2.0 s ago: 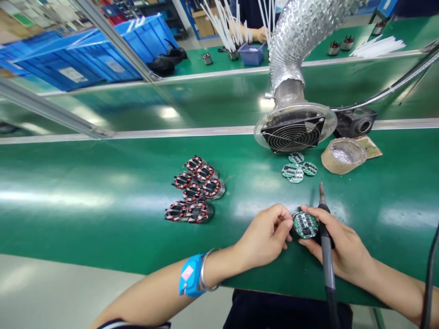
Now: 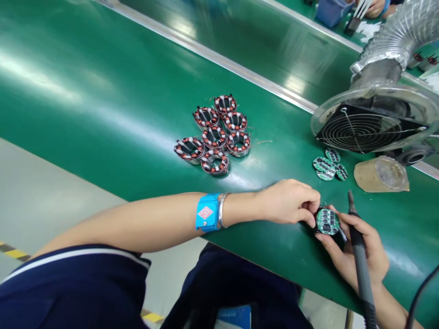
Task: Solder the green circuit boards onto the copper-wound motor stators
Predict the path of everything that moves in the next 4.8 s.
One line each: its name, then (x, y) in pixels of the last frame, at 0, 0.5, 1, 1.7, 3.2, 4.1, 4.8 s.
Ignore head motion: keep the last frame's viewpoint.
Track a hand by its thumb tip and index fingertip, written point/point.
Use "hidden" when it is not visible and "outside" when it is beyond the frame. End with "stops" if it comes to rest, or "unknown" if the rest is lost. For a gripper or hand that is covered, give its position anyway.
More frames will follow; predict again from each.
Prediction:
soldering iron: (359, 251) (357, 250) (354, 247) (356, 237) (333, 247) (332, 253) (337, 249)
motor stator with green circuit board: (327, 222) (329, 223) (333, 225) (299, 164) stops
copper-wound motor stator: (238, 143) (238, 143) (238, 143) (238, 143) (314, 227) (318, 231) (328, 232)
left hand: (315, 225)/(311, 217) (322, 246)/(323, 211) (320, 235)/(316, 215) (290, 183)/(295, 154) (302, 204)/(296, 207) (274, 227)/(259, 224) (317, 183)/(312, 189)
right hand: (320, 232)/(342, 215) (318, 235)/(340, 216) (322, 235)/(336, 220) (332, 226)/(339, 213) (314, 238)/(325, 222) (318, 242)/(323, 229) (324, 243)/(330, 228)

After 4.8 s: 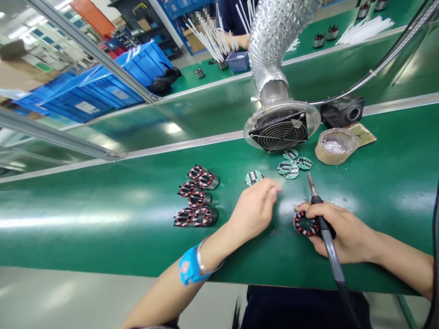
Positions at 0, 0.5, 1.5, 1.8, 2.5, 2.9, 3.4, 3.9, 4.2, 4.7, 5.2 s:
soldering iron: (325, 233) (344, 225) (337, 237) (333, 235) (335, 238) (363, 243) (349, 281) (344, 285) (353, 288) (335, 240) (336, 242)
round green circuit board: (285, 168) (292, 183) (312, 225) (306, 222) (304, 218) (305, 217) (305, 218) (305, 217) (306, 217) (301, 218) (300, 218)
left hand: (274, 188)/(278, 193) (282, 181)/(285, 175) (280, 207)/(289, 204) (292, 222)/(296, 222) (296, 223)/(297, 225) (294, 224)/(295, 227) (293, 223)/(293, 227) (293, 223)/(293, 227) (293, 223)/(293, 226) (284, 222)/(294, 222) (291, 224)/(292, 225)
right hand: (318, 233)/(305, 218) (312, 220)/(321, 198) (322, 233)/(312, 221) (317, 233)/(304, 218) (314, 223)/(303, 221) (341, 238)/(321, 217) (345, 271)/(324, 254) (341, 273)/(318, 257) (353, 281)/(331, 268) (315, 228)/(305, 223) (313, 227)/(306, 221)

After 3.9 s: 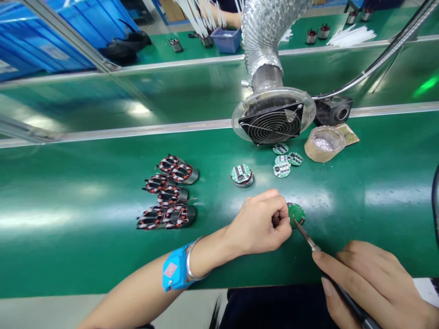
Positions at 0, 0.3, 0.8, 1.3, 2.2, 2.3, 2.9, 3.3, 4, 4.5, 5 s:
soldering iron: (336, 283) (344, 286) (325, 238) (326, 239) (323, 257) (348, 257) (355, 288) (352, 289) (379, 281) (327, 229) (332, 216)
left hand: (282, 221)/(283, 225) (282, 221)/(283, 224) (273, 220)/(284, 220) (281, 223)/(282, 223) (287, 226)/(286, 232) (286, 227)/(287, 232) (288, 225)/(285, 231) (289, 224)/(285, 232) (289, 224)/(284, 234) (274, 236)/(278, 236) (300, 225)/(291, 227)
right hand: (331, 271)/(311, 257) (342, 278)/(324, 267) (305, 225)/(296, 222) (303, 224)/(297, 219) (321, 250)/(297, 236) (334, 252)/(310, 235) (352, 278)/(329, 266) (346, 277)/(325, 264) (358, 265)/(344, 250) (303, 223)/(295, 211) (304, 217)/(296, 202)

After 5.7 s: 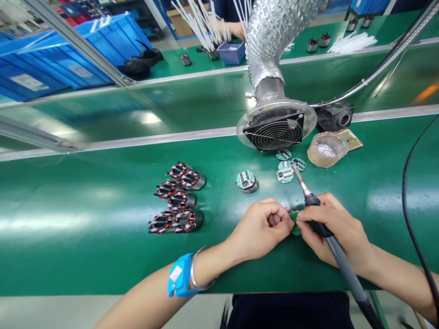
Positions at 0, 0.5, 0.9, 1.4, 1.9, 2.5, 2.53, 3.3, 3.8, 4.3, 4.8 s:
soldering iron: (327, 236) (361, 251) (352, 272) (347, 274) (353, 273) (367, 191) (367, 193) (328, 235) (325, 234) (333, 223) (322, 235)
left hand: (292, 224)/(287, 228) (287, 224)/(286, 229) (287, 225)/(286, 229) (286, 223)/(285, 228) (287, 223)/(284, 229) (287, 227)/(286, 227) (288, 230)/(287, 225) (288, 230)/(288, 218) (290, 236)/(289, 219) (297, 248)/(304, 220) (300, 240)/(304, 216)
right hand: (304, 220)/(298, 222) (341, 240)/(323, 216) (342, 264)/(322, 253) (343, 267)/(321, 256) (348, 265)/(325, 253) (338, 180)/(334, 167) (333, 187)/(331, 176) (302, 221)/(293, 218) (303, 233)/(293, 223) (301, 246)/(303, 210) (295, 237)/(299, 212)

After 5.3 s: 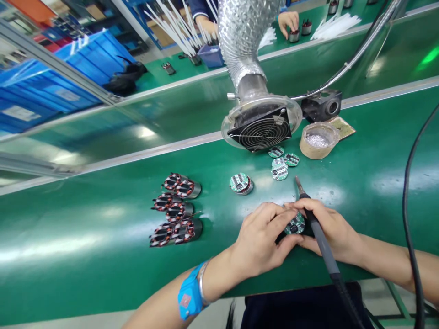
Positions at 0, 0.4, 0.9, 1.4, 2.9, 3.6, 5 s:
left hand: (300, 237)/(300, 213) (301, 244)/(289, 206) (284, 212)/(279, 218) (279, 214)/(280, 230) (279, 222)/(279, 226) (277, 227)/(283, 215) (282, 226)/(285, 219)

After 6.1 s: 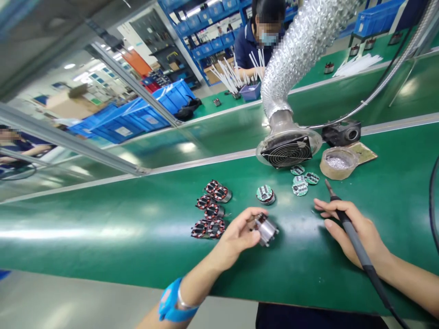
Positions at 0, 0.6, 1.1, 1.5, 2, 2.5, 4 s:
soldering iron: (350, 232) (342, 261) (329, 258) (349, 241) (341, 229) (328, 211) (325, 252)
motor stator with green circuit board: (265, 195) (265, 195) (265, 195) (265, 195) (261, 189) (243, 130) (223, 141)
copper-wound motor stator: (265, 229) (298, 240) (294, 251) (242, 219) (246, 194) (235, 135) (216, 147)
round green circuit board: (257, 227) (285, 232) (285, 244) (242, 217) hidden hidden (214, 145)
copper-wound motor stator: (222, 194) (222, 194) (222, 194) (222, 194) (222, 194) (222, 194) (307, 238)
left hand: (262, 229)/(270, 213) (281, 231)/(290, 215) (297, 248)/(301, 219) (254, 223)/(252, 202) (267, 198)/(261, 183) (249, 135)/(240, 127) (297, 233)/(297, 230)
right hand: (326, 222)/(325, 208) (319, 267)/(316, 249) (310, 276)/(306, 249) (328, 246)/(323, 234) (327, 226)/(321, 225) (317, 216)/(312, 206) (308, 248)/(307, 231)

